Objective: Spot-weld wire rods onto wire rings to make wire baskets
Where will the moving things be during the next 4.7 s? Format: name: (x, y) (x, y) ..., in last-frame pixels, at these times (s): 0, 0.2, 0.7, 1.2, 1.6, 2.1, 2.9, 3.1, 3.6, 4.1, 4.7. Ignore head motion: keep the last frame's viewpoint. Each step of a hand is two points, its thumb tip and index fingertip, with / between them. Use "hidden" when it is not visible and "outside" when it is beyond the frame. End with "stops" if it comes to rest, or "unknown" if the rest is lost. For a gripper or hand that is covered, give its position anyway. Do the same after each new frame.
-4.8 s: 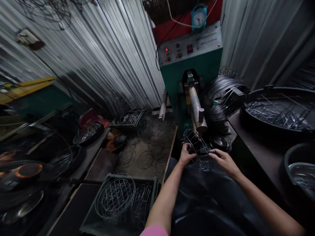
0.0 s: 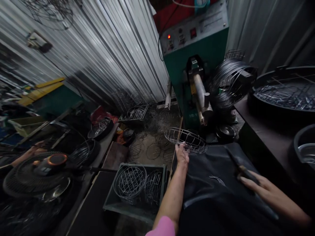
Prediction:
round wire basket: (186, 140) (184, 139) (183, 143) (185, 145) (187, 145) (192, 139) (197, 142) (198, 143) (196, 143) (197, 139) (203, 133)
long-nose pliers: (242, 170) (222, 164) (223, 167) (222, 168) (221, 166) (218, 158) (220, 152) (222, 154) (217, 155) (213, 150) (213, 142)
left hand: (184, 142)/(181, 143) (185, 142)/(180, 143) (187, 143)/(181, 146) (189, 147)/(183, 148) (191, 148)/(184, 149) (188, 138)/(187, 141) (196, 142)/(191, 146) (196, 142)/(191, 147) (194, 142)/(190, 145) (194, 140)/(193, 142) (199, 133)/(200, 135)
right hand: (240, 176)/(234, 173) (222, 169)/(217, 168) (226, 162)/(216, 171) (223, 164)/(223, 172) (222, 163)/(222, 171) (220, 162)/(217, 168) (218, 156)/(220, 161) (219, 156)/(223, 163) (214, 158)/(214, 159) (211, 154)/(212, 155) (212, 146)/(213, 145)

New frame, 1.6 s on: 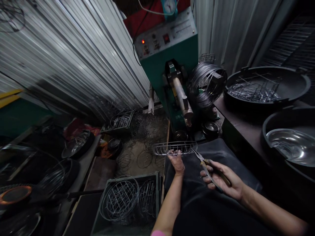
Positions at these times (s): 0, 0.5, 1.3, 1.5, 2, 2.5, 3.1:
round wire basket: (175, 148) (179, 141) (184, 143) (185, 144) (183, 145) (184, 140) (188, 133)
long-nose pliers: (207, 164) (203, 157) (205, 150) (207, 152) (203, 153) (199, 149) (198, 141)
left hand: (178, 150)/(173, 152) (175, 140)/(174, 143) (183, 143)/(179, 147) (183, 144)/(179, 149) (181, 144)/(178, 147) (181, 141)/(180, 143) (186, 133)/(186, 135)
right hand: (207, 161)/(209, 169) (205, 161)/(203, 166) (203, 154)/(206, 158) (204, 154)/(209, 160) (200, 157)/(201, 158) (198, 153)/(198, 153) (198, 145)/(198, 144)

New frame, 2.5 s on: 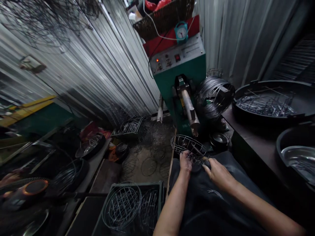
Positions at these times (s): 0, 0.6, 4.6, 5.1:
round wire basket: (190, 149) (195, 143) (198, 148) (200, 148)
long-nose pliers: (205, 161) (205, 152) hidden hidden
left hand: (187, 151)/(186, 153) (192, 143)/(192, 145) (190, 141)/(189, 148) (192, 142)/(193, 148)
right hand: (203, 165)/(204, 165) (204, 156)/(205, 156) (226, 151)/(221, 149) (204, 143)/(204, 145)

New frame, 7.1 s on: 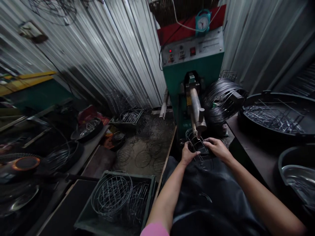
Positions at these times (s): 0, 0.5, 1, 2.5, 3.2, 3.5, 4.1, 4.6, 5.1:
left hand: (200, 152)/(191, 142) (201, 153)/(192, 145) (200, 150)/(192, 145) (197, 147)/(193, 148) (195, 147)/(194, 149) (194, 145)/(195, 150) (192, 143)/(195, 149) (195, 160)/(193, 147) (198, 157)/(193, 145)
right hand: (203, 142)/(202, 144) (205, 147)/(204, 148) (205, 146)/(204, 146) (204, 143)/(205, 147) (208, 154)/(207, 155) (205, 146)/(205, 148) (202, 145)/(203, 147) (208, 158)/(208, 160) (204, 144)/(203, 147)

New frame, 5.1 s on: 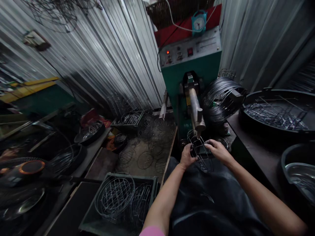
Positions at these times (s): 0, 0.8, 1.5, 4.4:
round wire basket: (200, 151) (200, 151) (199, 149) outside

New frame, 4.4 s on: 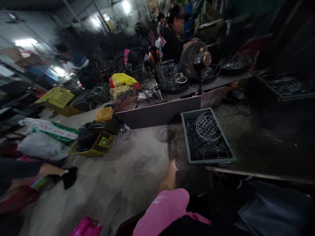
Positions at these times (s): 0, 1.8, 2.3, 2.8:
round wire rack with parallel rods: (209, 126) (209, 126) (206, 126) outside

